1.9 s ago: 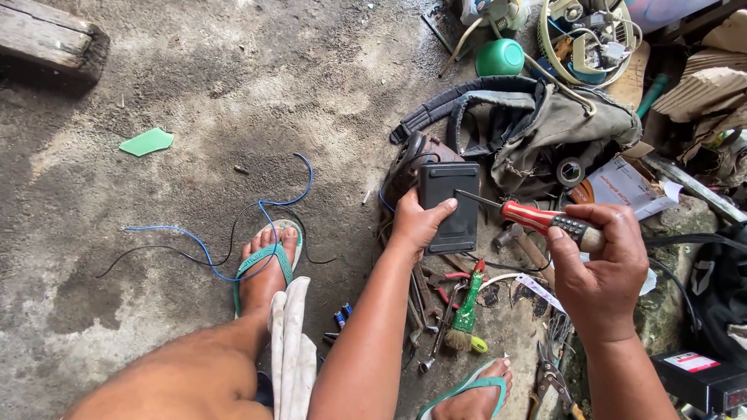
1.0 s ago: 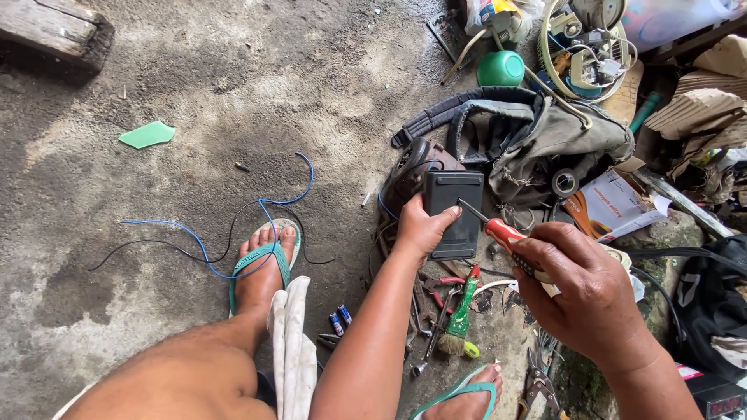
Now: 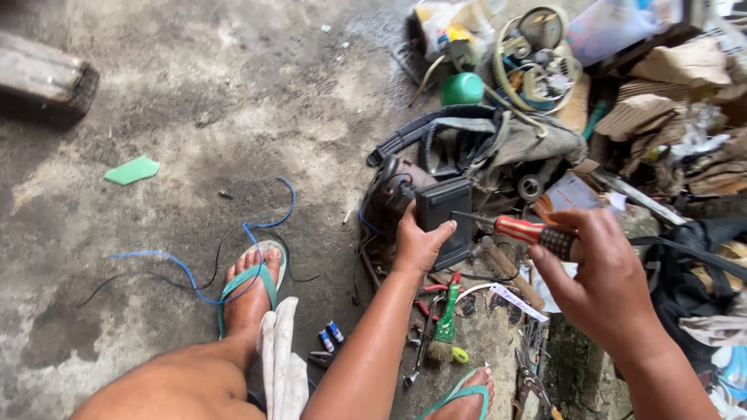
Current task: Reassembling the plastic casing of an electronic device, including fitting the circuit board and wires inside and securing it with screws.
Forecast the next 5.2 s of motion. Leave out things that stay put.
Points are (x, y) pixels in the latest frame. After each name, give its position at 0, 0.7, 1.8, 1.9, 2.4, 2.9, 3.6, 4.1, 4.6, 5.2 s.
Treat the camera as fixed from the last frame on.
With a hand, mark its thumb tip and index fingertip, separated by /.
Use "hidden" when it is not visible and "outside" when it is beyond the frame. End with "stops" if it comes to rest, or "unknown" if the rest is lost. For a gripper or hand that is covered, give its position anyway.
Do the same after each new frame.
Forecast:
black plastic device casing: (446, 222) (521, 284) (590, 349) (592, 349) (592, 343) (583, 341) (579, 334) (575, 330) (582, 333) (582, 338)
red-handled screwdriver: (522, 230) (648, 342) (595, 401) (594, 402) (598, 399) (590, 395) (589, 391) (583, 386) (591, 395) (594, 401)
left hand: (453, 222)/(439, 206) (532, 271)/(520, 249) (587, 343)/(581, 307) (586, 341)/(583, 311) (590, 343)/(580, 307) (584, 344)/(574, 309) (584, 342)/(572, 310) (580, 340)/(569, 306) (588, 351)/(572, 313) (547, 301)/(576, 307)
right hand: (536, 252)/(553, 224) (662, 380)/(679, 356) (559, 407)/(629, 345) (562, 405)/(629, 343) (570, 402)/(628, 342) (565, 398)/(614, 340) (564, 395)/(613, 338) (560, 394)/(610, 336) (562, 395)/(612, 337) (571, 402)/(618, 339)

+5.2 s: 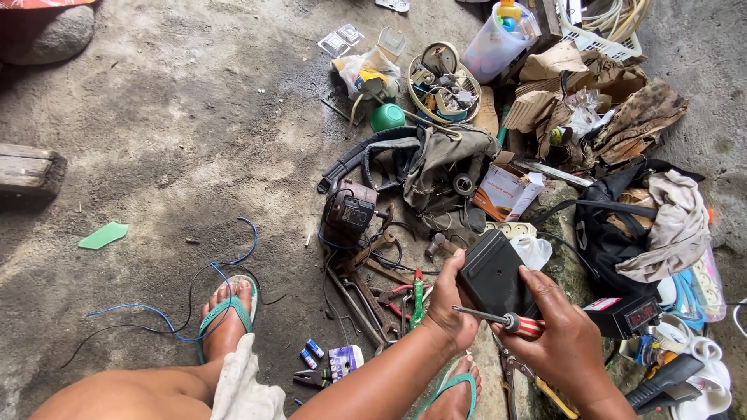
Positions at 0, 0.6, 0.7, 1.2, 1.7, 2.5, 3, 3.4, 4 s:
black plastic device casing: (495, 274) (491, 275) (489, 275) (489, 277) (488, 276) (488, 274) (484, 274) (482, 272) (478, 272)
red-handled screwdriver: (517, 323) (514, 325) (514, 324) (512, 323) (513, 324) (514, 321) (509, 321) (506, 320) (502, 320)
left hand: (460, 250)/(485, 250) (457, 255)/(479, 253) (456, 255)/(476, 253) (456, 257)/(479, 254) (452, 256)/(477, 255) (453, 255)/(477, 257) (451, 257)/(476, 257) (445, 253)/(474, 259) (445, 255)/(465, 255)
right hand: (502, 331)/(522, 267) (500, 329)/(518, 268) (501, 332)/(516, 267) (499, 331)/(513, 268) (501, 334)/(515, 270) (500, 330)/(517, 268) (498, 331)/(511, 268) (491, 335)/(508, 266) (483, 336)/(501, 268)

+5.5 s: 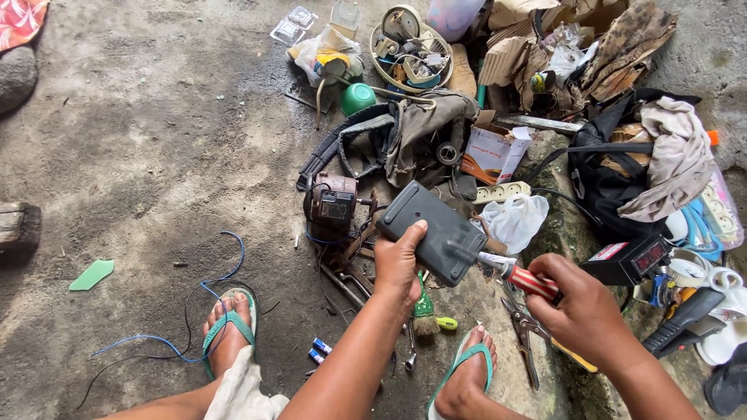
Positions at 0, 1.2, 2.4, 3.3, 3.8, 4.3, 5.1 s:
black plastic device casing: (432, 232) (439, 256) (433, 229) stops
red-handled screwdriver: (523, 279) (512, 270) (502, 283) (506, 287) stops
left hand: (424, 223)/(415, 221) (450, 258)/(438, 248) (444, 250)/(430, 220) stops
right hand: (532, 297)/(529, 283) (535, 285)/(531, 270) (515, 287)/(513, 306) (503, 306)/(525, 300) (501, 300)/(524, 299) (504, 293)/(510, 303) (501, 297)/(506, 303)

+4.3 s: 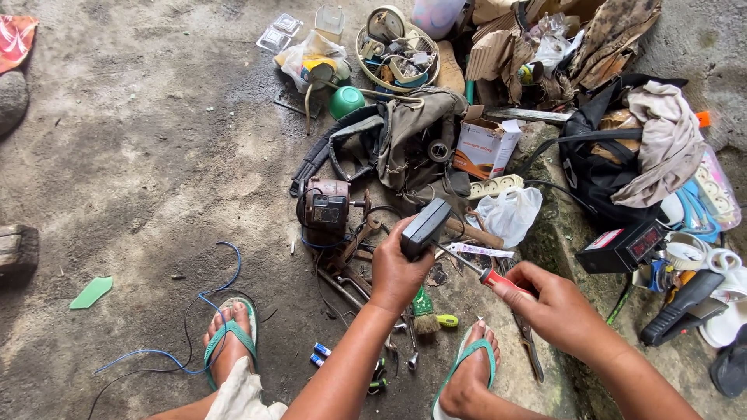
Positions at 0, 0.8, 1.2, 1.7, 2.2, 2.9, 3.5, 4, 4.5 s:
right hand: (496, 287)/(503, 296) (493, 291)/(500, 297) (496, 293)/(507, 299) (493, 296)/(510, 298) (488, 301)/(509, 294) (500, 284)/(508, 308) (501, 281)/(505, 310) (493, 291)/(499, 305) (489, 302)/(507, 301)

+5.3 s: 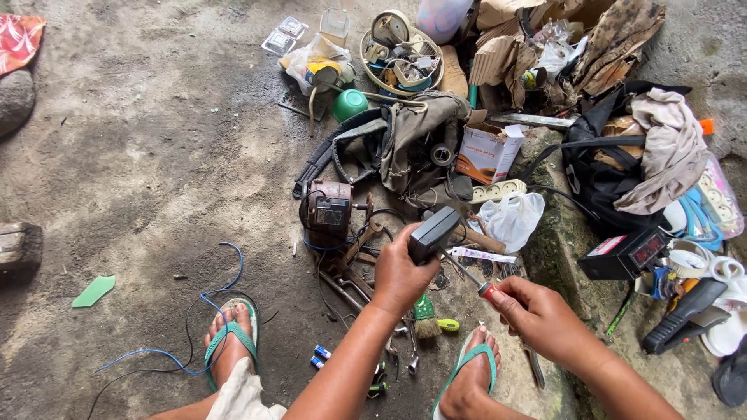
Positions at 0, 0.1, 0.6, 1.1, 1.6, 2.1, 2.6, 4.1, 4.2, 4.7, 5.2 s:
black plastic device casing: (434, 234) (434, 235) (434, 234) (423, 226) (367, 209) (370, 205) (391, 219) (341, 184) (339, 184) (355, 185) (334, 202)
green paintbrush with red tip: (424, 308) (424, 308) (424, 308) (424, 308) (424, 308) (428, 229) (460, 158) (448, 191) (449, 191) (417, 135) (368, 204)
left hand: (440, 260)/(425, 225) (440, 262)/(425, 227) (441, 259)/(428, 225) (428, 249)/(421, 219) (380, 226)/(362, 200) (380, 225)/(366, 201) (388, 238)/(383, 211) (351, 203)/(336, 180) (352, 202)/(333, 179) (359, 205)/(347, 181) (348, 208)/(338, 186)
right hand: (489, 296)/(490, 307) (487, 308)/(498, 299) (486, 303)/(491, 298) (485, 307)/(497, 301) (453, 306)/(460, 299) (410, 238)/(420, 242) (442, 160)/(454, 156) (424, 200)/(429, 194) (425, 199)/(431, 194) (408, 147)/(411, 138) (380, 180)/(382, 176)

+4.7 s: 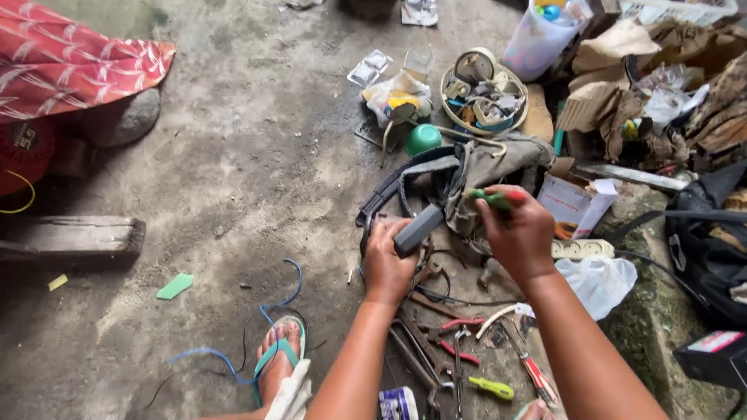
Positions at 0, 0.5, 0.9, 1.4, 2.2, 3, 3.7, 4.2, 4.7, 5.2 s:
black plastic device casing: (418, 230) (395, 244) (388, 253) (370, 251) (383, 244) (420, 270) (439, 277) (433, 274) (430, 265) (427, 267)
green paintbrush with red tip: (495, 201) (435, 267) (496, 226) (467, 224) (457, 228) (476, 279) (491, 283) (478, 276) (488, 275) (517, 234)
left hand: (419, 250)/(411, 224) (408, 252)/(401, 229) (374, 270)/(375, 243) (383, 261)/(375, 238) (374, 262)/(362, 245) (413, 298)/(409, 262) (427, 311)/(424, 255) (434, 312)/(434, 244) (425, 287)/(432, 258) (409, 285)/(418, 250)
right hand: (481, 203)/(486, 195) (446, 235)/(450, 233) (473, 218)/(477, 215) (437, 222)/(445, 212) (450, 237)/(453, 233) (461, 252)/(450, 246) (463, 271)/(452, 239) (435, 281)/(451, 252) (465, 256)/(459, 245) (512, 213)/(501, 226)

